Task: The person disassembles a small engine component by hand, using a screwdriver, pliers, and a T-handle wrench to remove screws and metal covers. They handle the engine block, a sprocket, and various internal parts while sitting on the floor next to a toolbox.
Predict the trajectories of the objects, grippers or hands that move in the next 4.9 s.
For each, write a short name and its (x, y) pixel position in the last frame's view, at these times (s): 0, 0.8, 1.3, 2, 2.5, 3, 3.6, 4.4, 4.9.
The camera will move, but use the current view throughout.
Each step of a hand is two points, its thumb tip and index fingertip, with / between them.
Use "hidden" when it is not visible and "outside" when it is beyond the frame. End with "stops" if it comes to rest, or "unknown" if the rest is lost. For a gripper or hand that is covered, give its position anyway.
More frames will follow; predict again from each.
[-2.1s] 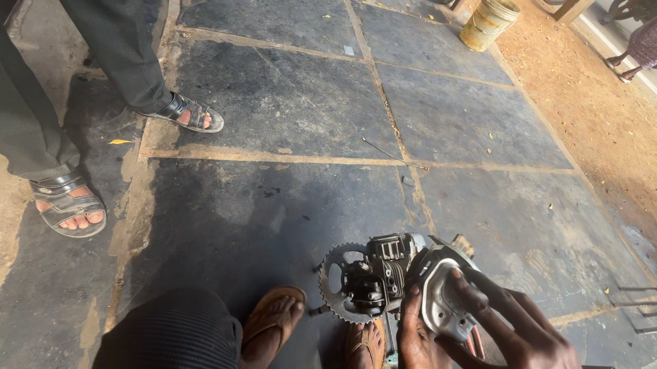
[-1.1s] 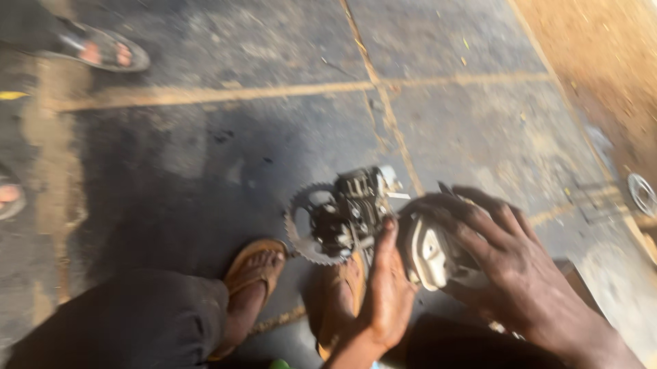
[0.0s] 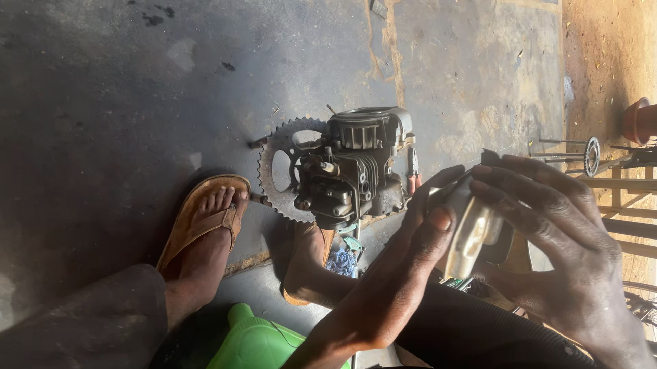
silver metal muffler cover: (474, 225) (427, 207) (336, 174) (376, 163) (395, 162) (434, 173) (422, 183) (455, 183) (459, 177)
long dark bolt: hidden hidden (403, 249) (397, 247) (393, 246) (445, 235) (486, 229) hidden hidden
left hand: (431, 210)/(460, 170) (402, 199)/(389, 173) (355, 181)/(337, 150) (399, 168)/(359, 135) (409, 183)/(384, 142) (424, 184)/(414, 136) (391, 202)/(386, 146) (454, 272)/(419, 162) (452, 266)/(405, 168)
right hand: (464, 274)/(477, 195) (507, 236)/(534, 167) (432, 247)/(432, 234) (368, 247)/(375, 240) (396, 250)/(398, 245) (462, 236)/(456, 234) (517, 273)/(528, 238) (488, 242)/(512, 222) (504, 225)/(513, 212)

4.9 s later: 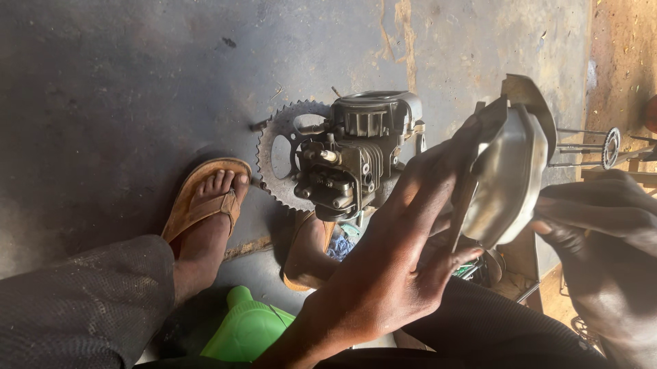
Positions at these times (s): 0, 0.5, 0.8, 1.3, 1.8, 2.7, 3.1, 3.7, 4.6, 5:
silver metal muffler cover: (508, 169) (496, 182) (508, 180) (502, 192) (458, 165) (507, 179) (466, 173) (465, 177) (505, 204) (494, 194)
long dark bolt: hidden hidden hidden hidden hidden (540, 223) (500, 213) (487, 214) hidden hidden
left hand: (485, 253)/(461, 158) (485, 272)/(454, 145) (505, 277)/(473, 155) (497, 272)/(476, 168) (464, 209)/(441, 137) (489, 236)/(474, 160) (447, 218)/(438, 140) (445, 216)/(446, 150) (476, 246)/(505, 171) (493, 231)/(487, 164)
right hand: (530, 215)/(540, 203) (525, 219)/(541, 215) (538, 226)/(547, 213) (505, 238)/(538, 214) (575, 197)/(564, 176) (565, 251)/(577, 234) (514, 252)/(537, 230) (495, 245)/(509, 228) (509, 244)/(565, 174) (491, 207)/(510, 156)

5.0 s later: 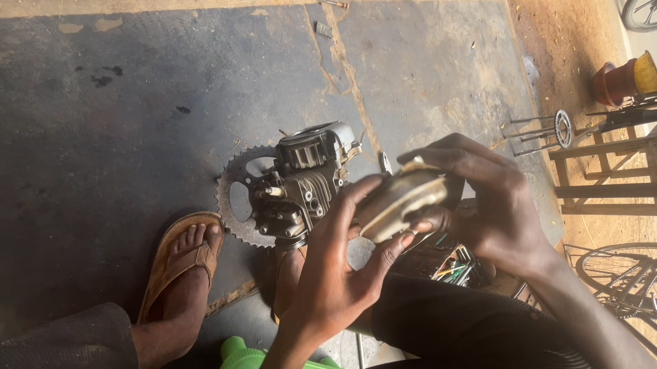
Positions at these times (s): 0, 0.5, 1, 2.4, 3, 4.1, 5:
silver metal muffler cover: (403, 203) (352, 177) (353, 180) (338, 167) (350, 170) (362, 172) (360, 187)
left hand: (408, 236)/(388, 179) (361, 201)/(314, 167) (356, 191)/(331, 166) (333, 192)/(305, 180) (353, 202)/(319, 173) (357, 182)/(336, 166) (364, 154)/(343, 124)
right hand: (408, 214)/(409, 167) (387, 193)/(377, 132) (381, 189)/(374, 150) (369, 195)/(361, 142) (409, 193)/(379, 137) (403, 186)/(374, 151) (370, 185)/(352, 173)

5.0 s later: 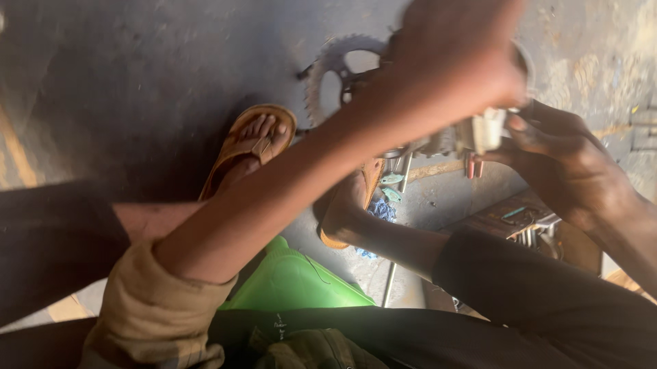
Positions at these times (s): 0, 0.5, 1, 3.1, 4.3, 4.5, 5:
silver metal muffler cover: (488, 125) (513, 122) (524, 130) (480, 134) (462, 137) (444, 133) (444, 101)
left hand: (509, 87)/(499, 42) (545, 55)/(530, 37) (568, 57)/(564, 26) unknown
right hand: (516, 121)/(482, 107) (489, 138)/(486, 112) (488, 159)/(491, 134) (475, 129)/(474, 104) (462, 123)/(476, 97) (463, 117)/(480, 98) (455, 134)/(462, 102)

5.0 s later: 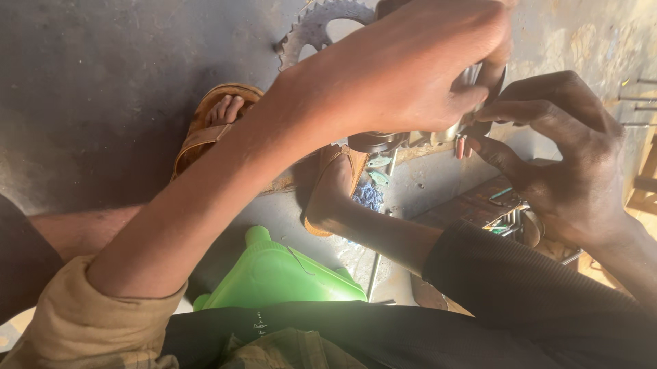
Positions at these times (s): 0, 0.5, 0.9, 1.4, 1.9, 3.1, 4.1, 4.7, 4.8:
silver metal muffler cover: (464, 108) (463, 100) (465, 79) (459, 85) (451, 82) (463, 89) (455, 86) (456, 88) (456, 91)
left hand: (471, 92)/(475, 77) (471, 102)/(472, 72) (452, 92)/(488, 62) (446, 89)/(478, 66) (435, 82)/(454, 73) (456, 88)/(473, 77) (439, 81)/(469, 81) (442, 92)/(471, 84) (444, 100)/(469, 79)
right hand: (472, 145)/(486, 109) (465, 143)/(468, 112) (463, 132)/(472, 106) (468, 132)/(479, 90) (453, 136)/(456, 107) (462, 131)/(473, 110) (452, 130)/(459, 104) (455, 128)/(459, 106) (458, 133)/(464, 105)

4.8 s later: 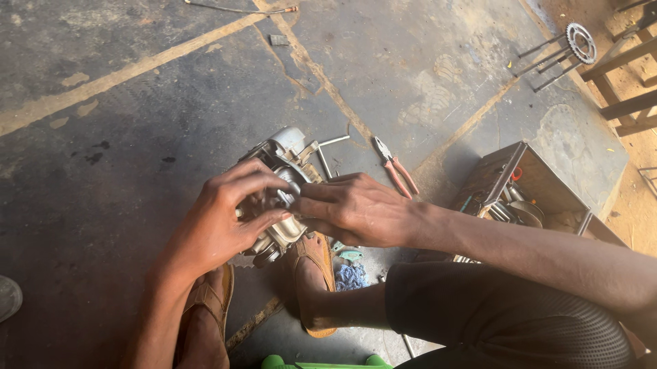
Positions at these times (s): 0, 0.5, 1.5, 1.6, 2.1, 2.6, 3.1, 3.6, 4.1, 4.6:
silver metal muffler cover: (286, 209) (283, 209) (280, 208) (280, 208) (281, 214) (277, 218) (283, 213) (290, 203) (277, 204) (257, 233)
teal-handled screwdriver: (337, 241) (337, 241) (337, 241) (337, 241) (337, 241) (337, 241) (337, 241) (340, 225) (344, 210) (347, 197)
left hand: (284, 218)/(288, 199) (275, 207)/(277, 202) (282, 217)/(278, 203) (279, 214)/(275, 206) (275, 221)/(280, 207) (262, 217)/(267, 210) (263, 214)/(274, 211) (279, 217)/(273, 207) (259, 220)/(257, 215) (223, 256)/(225, 252)
right hand: (313, 225)/(299, 211) (314, 223)/(295, 213) (321, 225)/(292, 217) (324, 221)/(291, 216) (314, 225)/(299, 226) (303, 228)/(293, 234) (379, 156)/(374, 149) (335, 259)/(323, 232) (340, 253)/(329, 235) (346, 208)/(343, 194)

